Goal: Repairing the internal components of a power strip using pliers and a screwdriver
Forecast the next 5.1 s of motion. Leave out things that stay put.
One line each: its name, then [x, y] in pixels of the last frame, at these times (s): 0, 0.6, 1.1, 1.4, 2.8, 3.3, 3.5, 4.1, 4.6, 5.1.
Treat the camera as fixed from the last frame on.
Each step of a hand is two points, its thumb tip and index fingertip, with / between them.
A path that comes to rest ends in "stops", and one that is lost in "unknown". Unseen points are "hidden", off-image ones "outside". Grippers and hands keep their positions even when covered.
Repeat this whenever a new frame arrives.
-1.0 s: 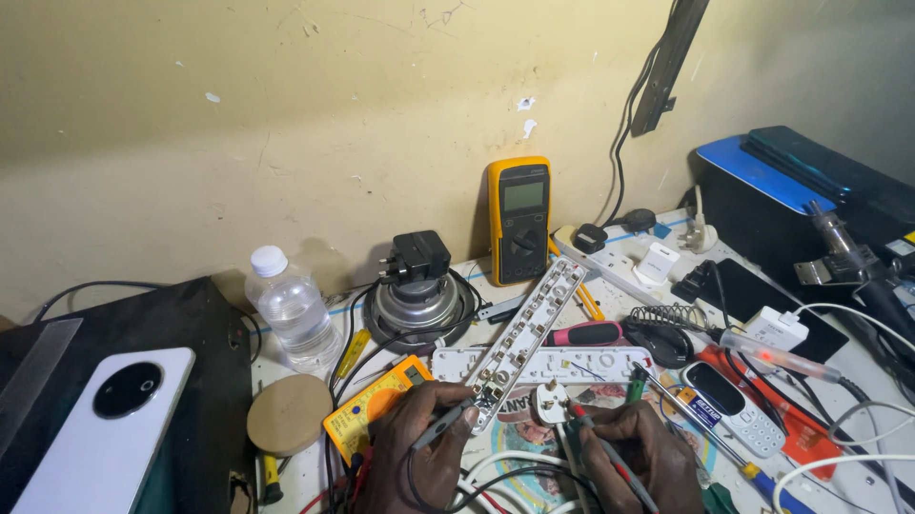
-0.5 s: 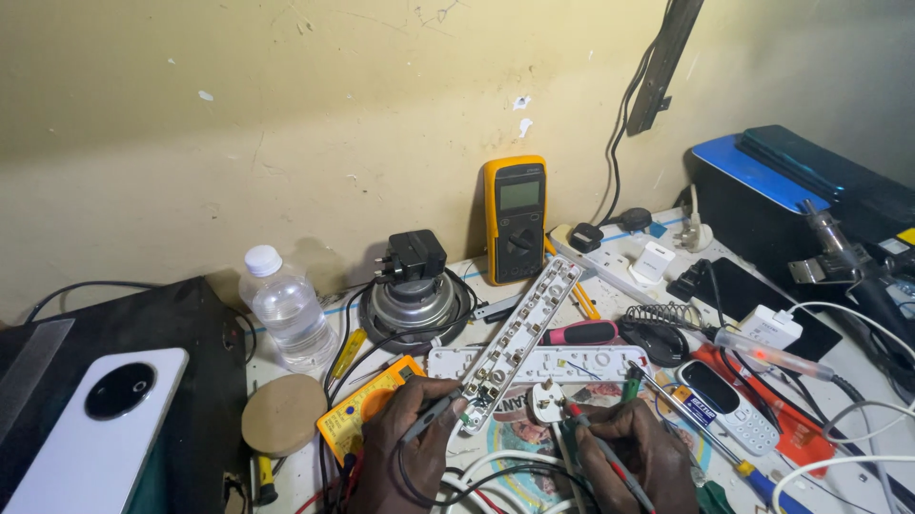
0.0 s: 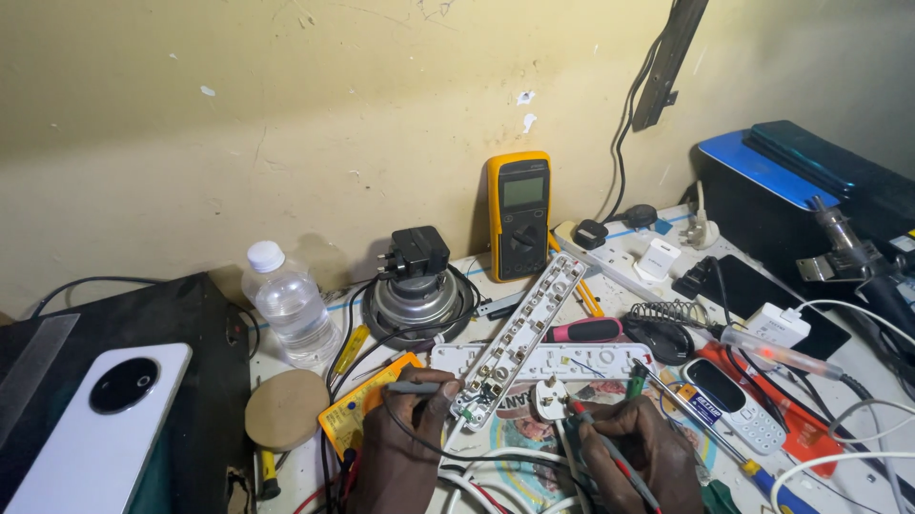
black-grey multimeter probe: [419, 388] [434, 389] [437, 387] [440, 385] [469, 386] [485, 402] [493, 407] [495, 410] [457, 390] [456, 388]
red-grey multimeter probe: [606, 444] [607, 444] [606, 443] [606, 442] [605, 446] [587, 450] [586, 450] [588, 452] [598, 454] [597, 449]
left hand: [448, 385]/[456, 389] [457, 386]/[462, 390] [462, 383]/[467, 385] [462, 382]/[470, 388] [477, 388]/[481, 389] [479, 405]/[487, 395] [477, 406]/[490, 406] [475, 413]/[485, 409] [476, 390]/[474, 385] [476, 388]/[473, 385]
right hand: [583, 424]/[594, 442] [585, 424]/[597, 441] [587, 426]/[597, 439] [586, 428]/[600, 442] [582, 429]/[597, 448] [566, 435]/[578, 448] [568, 440]/[573, 451] [576, 440]/[577, 451] [573, 433]/[582, 445] [573, 432]/[581, 446]

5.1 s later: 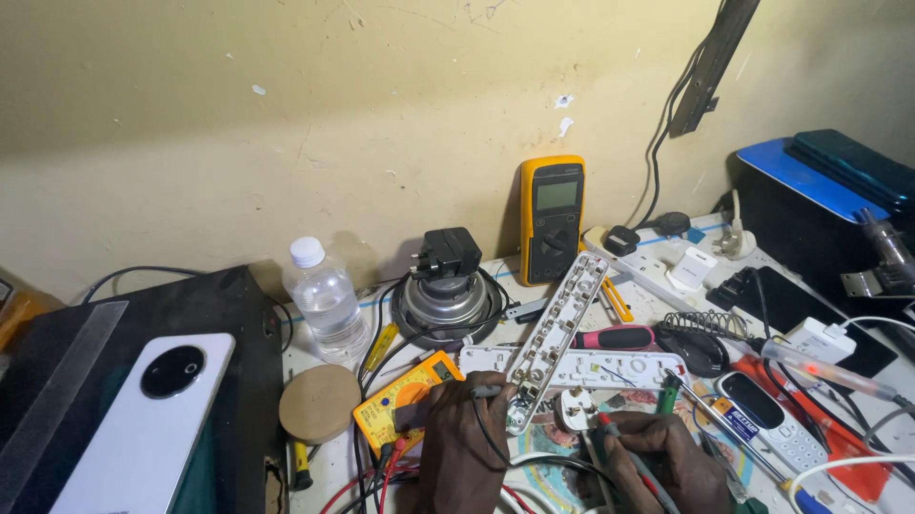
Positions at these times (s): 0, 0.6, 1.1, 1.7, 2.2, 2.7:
black-grey multimeter probe: [488, 390] [483, 383] [486, 374] [501, 356] stops
left hand: [508, 390]/[504, 387] [503, 386]/[504, 384] [510, 380]/[505, 386] [522, 358]/[520, 366] stops

